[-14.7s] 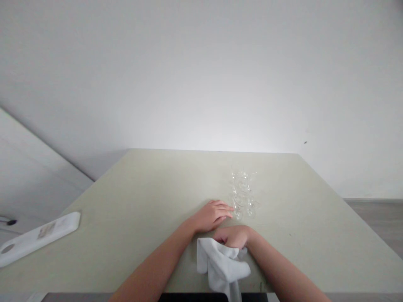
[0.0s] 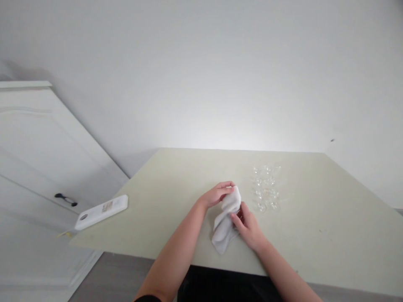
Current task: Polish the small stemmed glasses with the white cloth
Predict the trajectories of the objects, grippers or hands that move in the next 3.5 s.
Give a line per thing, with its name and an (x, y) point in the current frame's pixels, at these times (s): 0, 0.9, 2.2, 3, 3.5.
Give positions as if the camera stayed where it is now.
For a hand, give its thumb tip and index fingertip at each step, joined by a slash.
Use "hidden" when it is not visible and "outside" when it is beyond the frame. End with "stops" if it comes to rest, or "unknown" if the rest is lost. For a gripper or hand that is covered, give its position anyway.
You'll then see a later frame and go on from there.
white cloth: (226, 220) (231, 231) (233, 233) stops
bunch of small clear stemmed glasses: (266, 176) (266, 176) (195, 166) stops
left hand: (236, 190)/(235, 193) (269, 170)/(276, 165) (191, 162)/(194, 160) (270, 183)/(284, 189) (266, 186)/(269, 189)
right hand: (232, 215)/(233, 211) (235, 217)/(235, 218) (236, 219)/(236, 221) stops

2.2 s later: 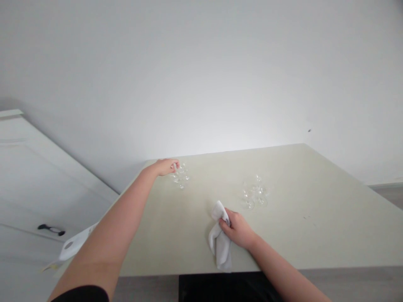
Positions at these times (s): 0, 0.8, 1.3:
left hand: (175, 172)/(178, 169) (248, 180)/(262, 185) (247, 184)/(250, 187)

